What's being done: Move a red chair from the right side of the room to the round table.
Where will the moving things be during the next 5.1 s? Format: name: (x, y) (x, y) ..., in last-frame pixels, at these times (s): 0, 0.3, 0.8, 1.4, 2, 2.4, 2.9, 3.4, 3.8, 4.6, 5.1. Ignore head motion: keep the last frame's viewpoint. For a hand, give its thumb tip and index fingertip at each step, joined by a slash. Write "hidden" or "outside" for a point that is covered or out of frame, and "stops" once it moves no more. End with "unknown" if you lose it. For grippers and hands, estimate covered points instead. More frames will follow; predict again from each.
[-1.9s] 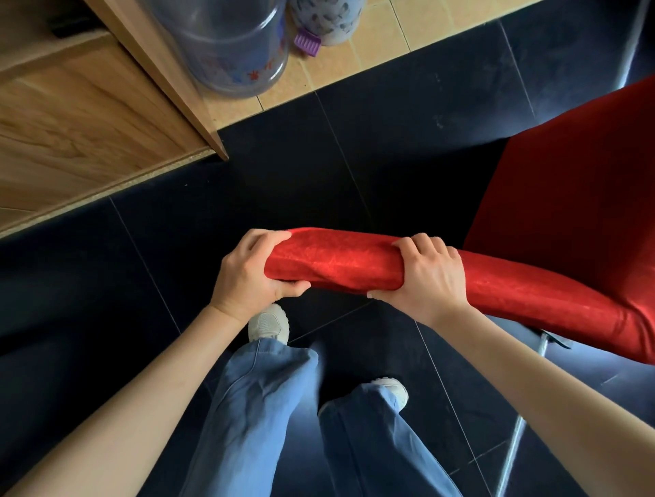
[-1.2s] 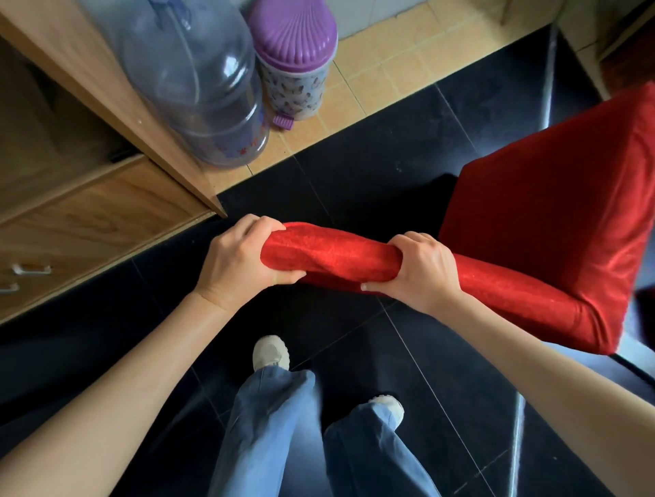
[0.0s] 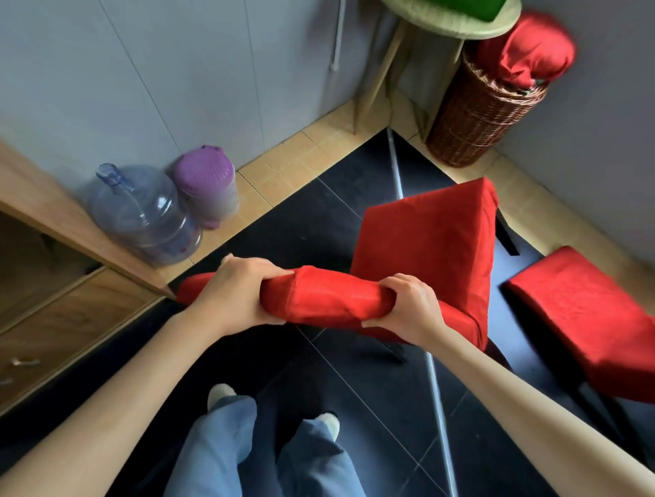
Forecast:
red fabric-covered chair: (399, 272) (434, 261) (461, 254) (554, 298) (598, 336) (573, 338) (517, 308) (487, 317) (473, 326) (479, 357) (388, 313)
left hand: (286, 320)/(297, 276) (354, 281)/(367, 231) (362, 277)/(368, 237) (503, 330)/(501, 272) (469, 317)/(484, 271) (460, 315)/(464, 282) (404, 269)/(420, 239) (406, 262)/(436, 235) (409, 280)/(442, 254) (475, 371)/(522, 314) outside
right hand: (360, 327)/(375, 292) (407, 307)/(425, 273) (446, 314)/(465, 278) (565, 370)/(609, 313) outside outside (574, 379)/(636, 339) (511, 419)/(579, 399) (494, 446)/(567, 434) (459, 496)/(595, 477) outside

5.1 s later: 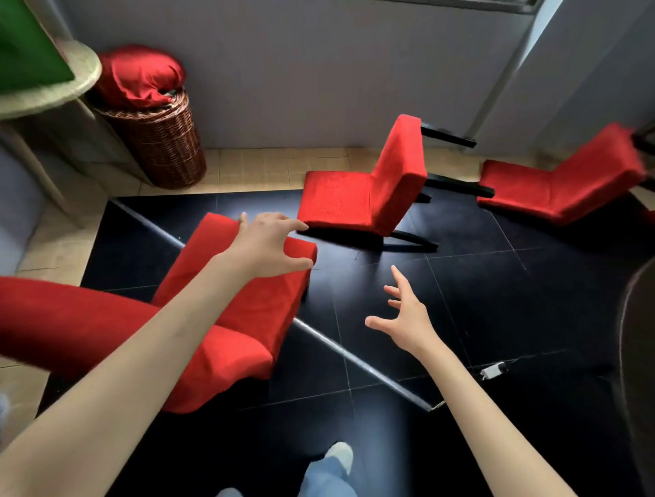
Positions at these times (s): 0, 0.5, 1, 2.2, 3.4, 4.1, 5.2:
left hand: (310, 259)/(307, 225) (347, 199)/(339, 179) (353, 143)/(344, 132) (332, 175)/(324, 173) (329, 221)/(310, 225) (327, 217)/(307, 223) (328, 202)/(309, 208)
right hand: (364, 321)/(393, 265) (395, 226)/(411, 198) (388, 157)/(400, 146) (350, 176)/(361, 177) (345, 219)/(365, 226) (350, 220)/(370, 231) (354, 204)/(373, 214)

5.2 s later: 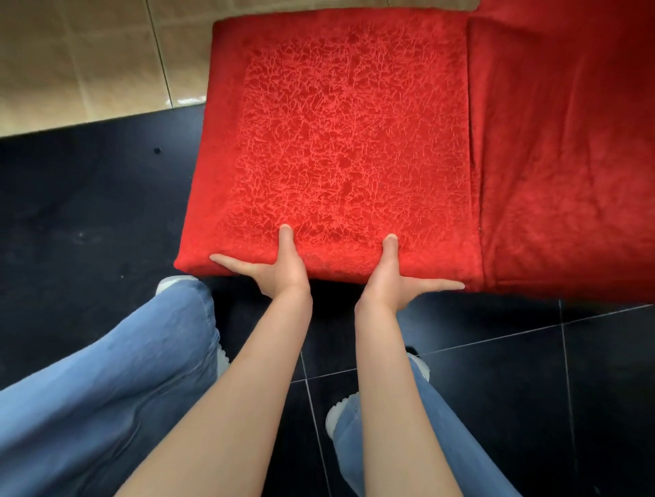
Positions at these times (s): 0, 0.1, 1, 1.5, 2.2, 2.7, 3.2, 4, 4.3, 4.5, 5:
red fabric-covered chair: (466, 154) (475, 146) outside outside (426, 60) (397, 125) (364, 111) (246, 128) (231, 127) (233, 136) (237, 97)
left hand: (287, 225)/(217, 259) (284, 211)/(208, 249) outside/(133, 12) outside (54, 140)/outside (17, 237)/outside outside outside outside outside outside
right hand: (387, 236)/(456, 284) (396, 222)/(471, 276) outside outside (264, 154)/(471, 220) (219, 220)/(432, 285) (163, 282)/(347, 209) (19, 373)/(50, 193) (2, 383)/(15, 191) (7, 384)/(9, 198) outside/(20, 218)

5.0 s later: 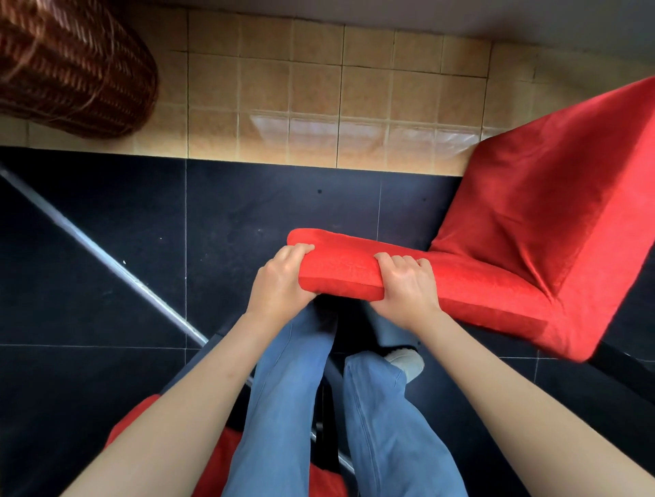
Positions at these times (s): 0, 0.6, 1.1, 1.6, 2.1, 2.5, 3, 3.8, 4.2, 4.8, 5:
red fabric-covered chair: (491, 272) (528, 257) outside outside outside outside outside outside outside hidden outside
left hand: (320, 287)/(309, 245) (331, 274)/(320, 224) (422, 264)/(407, 187) (506, 261)/(533, 167) outside unknown
right hand: (375, 292)/(381, 263) (387, 280)/(410, 248) (495, 271)/(522, 247) outside outside outside unknown

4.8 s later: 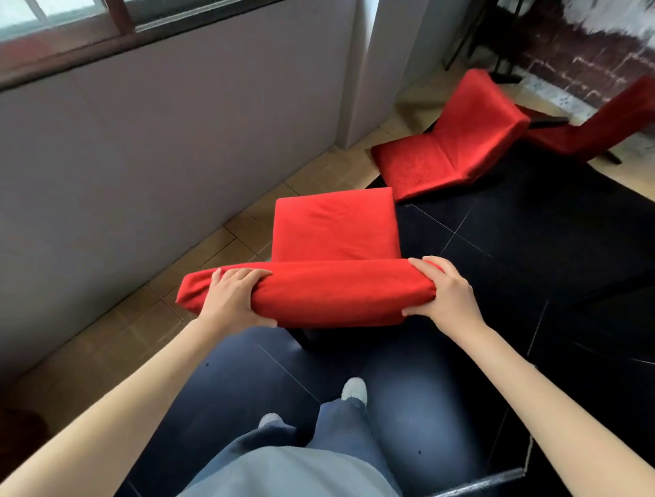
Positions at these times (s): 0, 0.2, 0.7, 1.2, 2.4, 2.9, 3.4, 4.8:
red fabric-covered chair: (333, 264) (338, 266) (336, 272) (342, 271) (246, 299) (246, 299) (246, 299) hidden
left hand: (277, 327)/(270, 275) (298, 328)/(289, 274) (295, 316)/(303, 263) (305, 315)/(308, 260) (516, 231)/(497, 208) (528, 157)/(510, 145) (527, 121)/(510, 114) (434, 173)/(418, 173)
right hand: (399, 314)/(409, 260) (405, 315)/(427, 259) (394, 341)/(427, 300) (394, 342)/(424, 301) (546, 254)/(550, 224) (561, 172)/(567, 151) (550, 129)/(548, 113) (445, 167)/(452, 162)

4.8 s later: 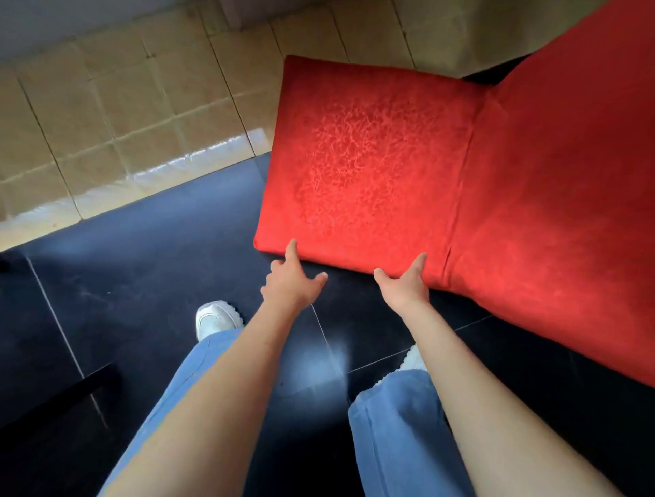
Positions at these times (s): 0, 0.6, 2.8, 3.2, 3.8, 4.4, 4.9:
red fabric-covered chair: (466, 184) (452, 194) (479, 181) (485, 170) (437, 238) (374, 318) (357, 307)
left hand: (326, 272)/(292, 237) (335, 237)/(284, 249) (341, 211)/(278, 252) (344, 208)/(276, 247) (284, 279)/(205, 320) (196, 348)/(126, 398) (177, 362)/(79, 442)
right hand: (379, 266)/(429, 253) (396, 252)/(440, 278) unknown

